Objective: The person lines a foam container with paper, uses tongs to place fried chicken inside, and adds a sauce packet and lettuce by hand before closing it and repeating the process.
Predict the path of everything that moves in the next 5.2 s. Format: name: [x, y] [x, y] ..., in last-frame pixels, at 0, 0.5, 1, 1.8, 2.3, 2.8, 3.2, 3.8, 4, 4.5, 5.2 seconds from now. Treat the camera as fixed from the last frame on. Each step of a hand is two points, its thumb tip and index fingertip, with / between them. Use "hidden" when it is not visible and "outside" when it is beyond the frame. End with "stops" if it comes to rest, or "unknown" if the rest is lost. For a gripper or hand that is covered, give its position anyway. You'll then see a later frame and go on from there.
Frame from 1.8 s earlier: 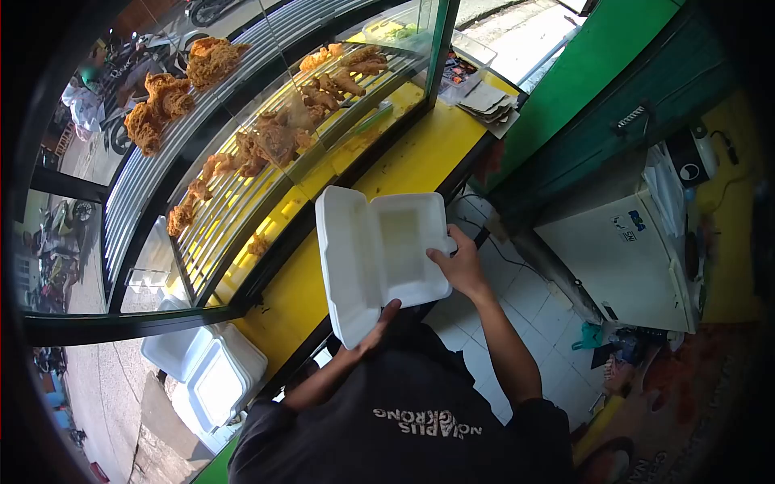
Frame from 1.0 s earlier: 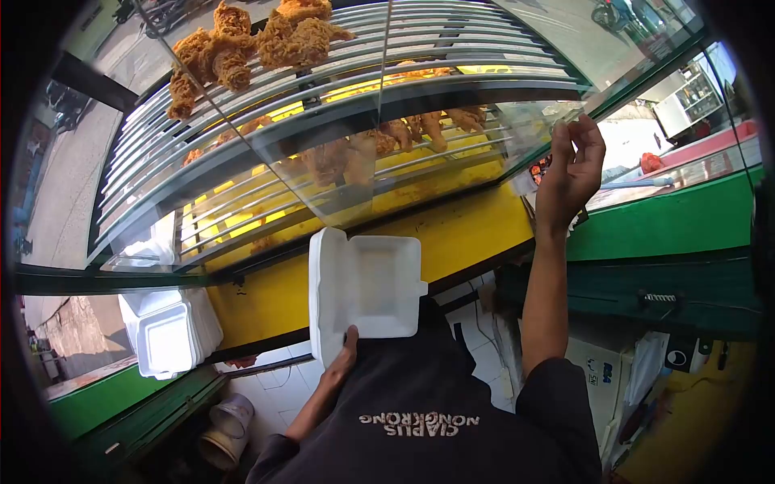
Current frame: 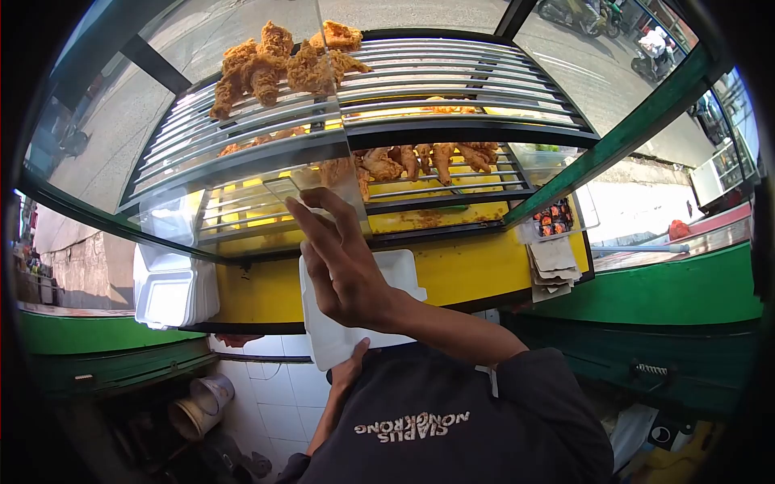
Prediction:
white foam clamshell container: [351, 324] [365, 297] [369, 292] stops
sliding glass door: [260, 139] [264, 162] stops
metal tongs with green handle: [443, 209] [443, 209] [423, 199] [449, 192] [427, 180] [425, 183] [437, 181] [469, 203] [499, 228] [441, 202] [482, 240]
fried chicken piece: [343, 173] [343, 173] [343, 173] [343, 173] [343, 173] [343, 173] [354, 177] [402, 178] [434, 199] [350, 171] [350, 171]
right hand: [309, 249]/[291, 204] [432, 223]/[458, 184] [435, 218]/[450, 197] [482, 223]/[480, 171] [452, 203]/[434, 149] [444, 209]/[431, 155] [450, 214]/[448, 166] [498, 259]/[499, 219] [532, 289]/[528, 247] [457, 239]/[466, 196] [508, 273]/[511, 242]

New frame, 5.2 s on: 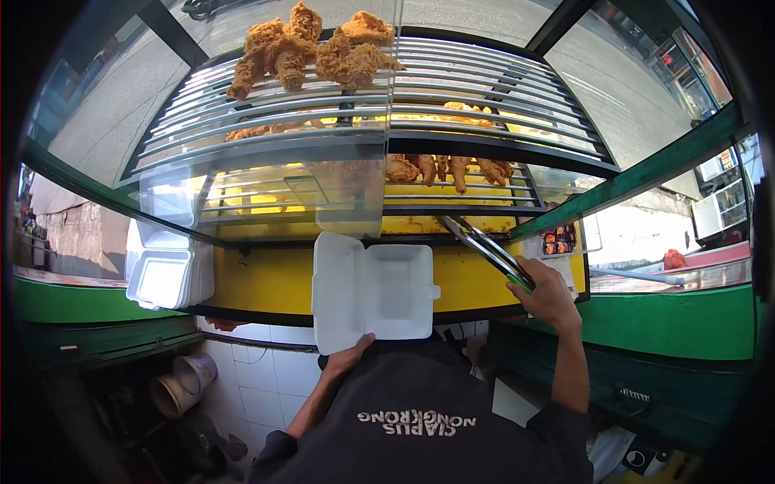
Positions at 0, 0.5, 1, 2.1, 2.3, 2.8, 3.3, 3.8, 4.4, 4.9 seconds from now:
white foam clamshell container: [372, 292] [380, 294] [377, 292] [381, 293] [388, 292] [378, 294] [399, 291] [394, 292] [376, 296] [377, 293]
metal tongs with green handle: [487, 252] [444, 216] [453, 213] [453, 213] [453, 213] [453, 213] [453, 213] [453, 213] [447, 216] [498, 258]
brown paper sheet: [561, 273] [561, 273] [563, 272] [568, 259] [497, 269] [420, 278] [408, 289] [408, 294] [396, 298] [397, 295]
left hand: [374, 336]/[362, 326] [381, 336]/[369, 324] [389, 332]/[376, 320] [386, 334]/[372, 322] [392, 333]/[379, 323] [397, 328]/[387, 322] [392, 326]/[387, 324] [383, 325]/[380, 321] [370, 329]/[364, 323] [369, 330]/[363, 322]
right hand: [511, 289]/[518, 258] [439, 215]/[453, 193] [547, 283]/[551, 276] [599, 271]/[600, 258] [504, 314]/[507, 300] [416, 327]/[406, 315] [421, 311]/[408, 271] [418, 269]/[429, 228] [435, 220]/[452, 198] [529, 286]/[537, 258]

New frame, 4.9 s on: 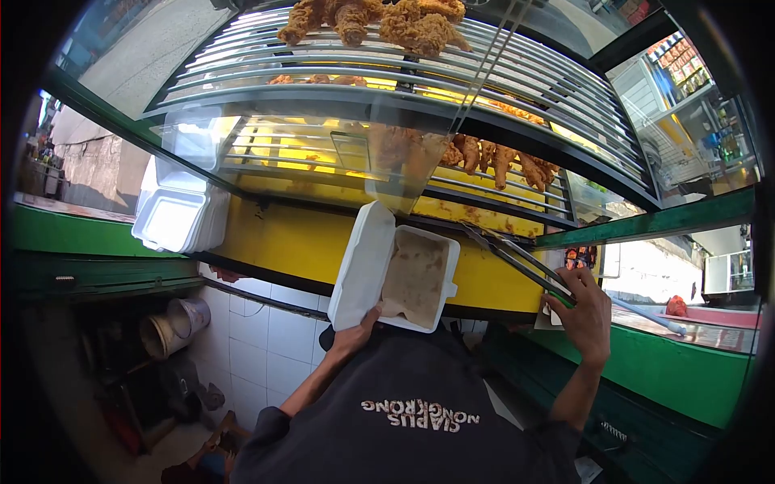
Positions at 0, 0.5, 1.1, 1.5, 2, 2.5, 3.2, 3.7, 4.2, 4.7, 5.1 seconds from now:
white foam clamshell container: [392, 272] [387, 271] [377, 268] [378, 267] [380, 266] [384, 266] [390, 271] [389, 270] [384, 269] stops
metal tongs with green handle: [521, 263] [512, 190] [494, 163] [478, 165] [483, 169] [513, 212] [458, 306] [483, 311] [464, 296] [496, 264] [468, 209]
brown paper sheet: [414, 278] [409, 278] [400, 274] [402, 273] [405, 274] [409, 271] [414, 285] [413, 286] [409, 286] [407, 287] [402, 290]
fried chicken piece: [414, 150] [414, 150] [414, 150] [414, 150] [424, 145] [460, 153] [416, 244] [417, 251] [411, 249] [415, 253] [412, 256]
right hand: [548, 298]/[562, 273] [557, 240]/[562, 191] [509, 207]/[508, 158] [495, 204]/[500, 162] [492, 198]/[510, 173] [526, 244]/[519, 249] [470, 337]/[463, 340] [505, 350]/[513, 345] [493, 336]/[497, 358] [508, 306]/[520, 290] [460, 208]/[474, 185]

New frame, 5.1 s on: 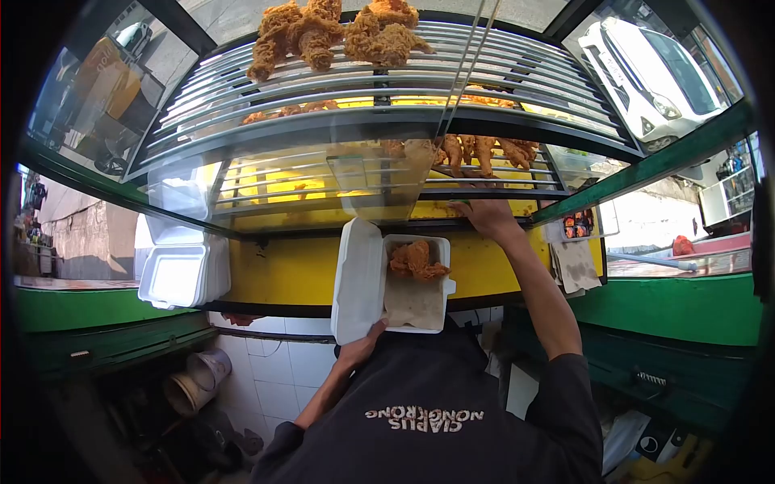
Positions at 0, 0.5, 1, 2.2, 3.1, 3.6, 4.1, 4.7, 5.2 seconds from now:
white foam clamshell container: [389, 281] [383, 283] [383, 288] [426, 282] [489, 275] stops
sliding glass door: [329, 131] [329, 131] [383, 117] [494, 131] [475, 124] stops
metal tongs with green handle: [460, 203] [433, 194] stops
brown paper sheet: [415, 295] [408, 301] [410, 303] [450, 298] [510, 287] [509, 285] [503, 288] [514, 292] [513, 290]
fried chicken piece: [417, 260] [403, 260] hidden [450, 264] [503, 256] stops
black and orange sauce packet: hidden hidden hidden hidden [552, 212] [578, 211] [532, 291] [502, 284] [498, 283]
left hand: [385, 321]/[376, 312] [381, 321]/[372, 311] [378, 323]/[370, 314] [422, 324]/[412, 313] [494, 309]/[478, 307] [493, 311]/[473, 310] [486, 308]/[474, 306] stops
right hand: [452, 204]/[461, 179] [410, 248]/[424, 229] [358, 191]/[365, 156] [570, 216]/[596, 199] [552, 205]/[545, 196] [585, 214]/[580, 206] [545, 304]/[537, 298] [581, 245]/[579, 239] [563, 140]/[559, 125]

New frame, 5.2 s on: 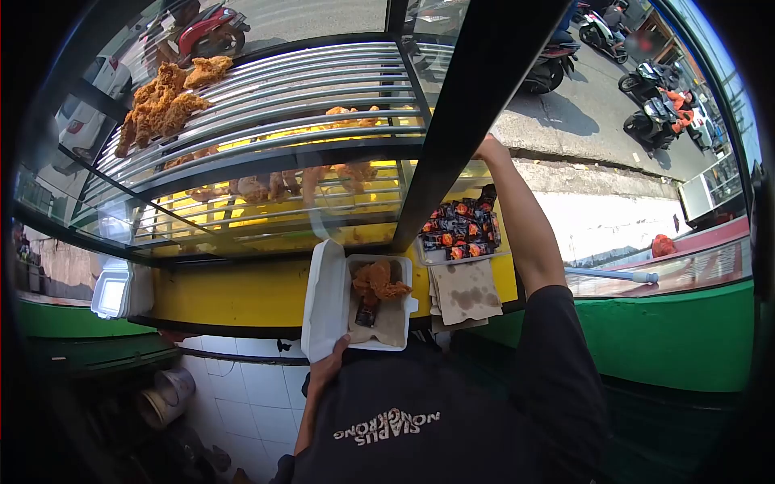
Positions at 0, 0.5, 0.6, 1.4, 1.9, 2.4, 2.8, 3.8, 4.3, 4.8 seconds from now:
white foam clamshell container: [355, 301] [356, 300] [357, 300] [359, 299] [358, 300] [358, 298] [356, 302] [246, 305] [250, 306] [263, 311]
brown paper sheet: [385, 319] [388, 317] [389, 317] [391, 318] [398, 300] [401, 301] [397, 334] hidden hidden hidden
green lettuce leaf: hidden [480, 149] [481, 147] [427, 286] [370, 320] [373, 318] [376, 319] hidden hidden hidden
left hand: [344, 337]/[339, 332] [349, 339]/[340, 334] [348, 337]/[340, 334] [355, 337]/[349, 333] [355, 337]/[350, 330] [355, 337]/[353, 333] [349, 341]/[345, 334] [245, 339]/[238, 311] [243, 332]/[232, 303] [247, 327]/[238, 293]
right hand: [459, 146]/[455, 130] [483, 135]/[476, 123] [481, 140]/[474, 131] [437, 285]/[429, 272] [395, 335]/[381, 316] [383, 345]/[378, 322] [416, 306]/[421, 287] [282, 302]/[281, 298] [285, 306]/[283, 304] [274, 292]/[294, 283]

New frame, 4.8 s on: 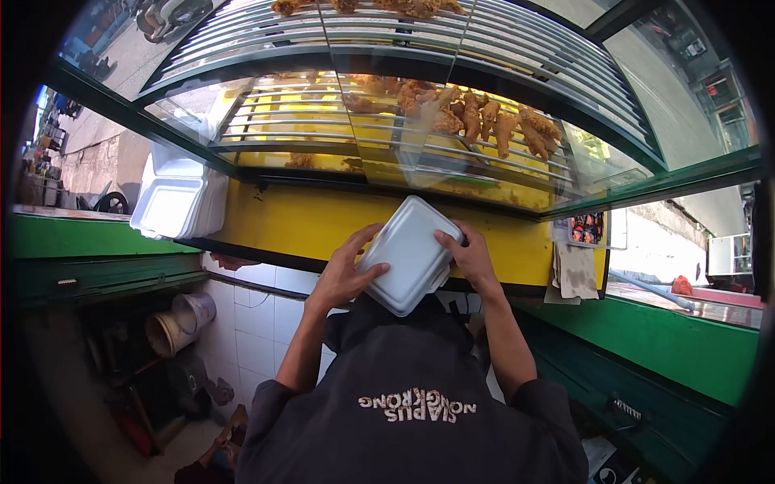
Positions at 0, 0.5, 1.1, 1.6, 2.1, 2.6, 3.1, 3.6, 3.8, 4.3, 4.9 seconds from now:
white foam clamshell container: [409, 254] [391, 261] [393, 252] [357, 240] [352, 239] [352, 235] [336, 248] [169, 254] [101, 214] [125, 89] [189, 103]
left hand: [389, 269]/[378, 228] [367, 274]/[339, 253] [369, 262]/[337, 238] [336, 253]/[314, 213] [334, 249]/[313, 206] [339, 242]/[314, 203] [317, 255]/[296, 213] [143, 274]/[141, 234] [83, 233]/[88, 201] [109, 98]/[123, 77] [171, 106]/[182, 100]
right hand: [436, 235]/[443, 229] [426, 266]/[438, 245] [409, 299]/[405, 290] [370, 287]/[368, 284] [368, 287]/[365, 284] [368, 283]/[367, 283] [363, 264]/[393, 230] [193, 267]/[218, 206] [108, 224]/[133, 167] [121, 91]/[151, 72] [168, 131]/[171, 118]

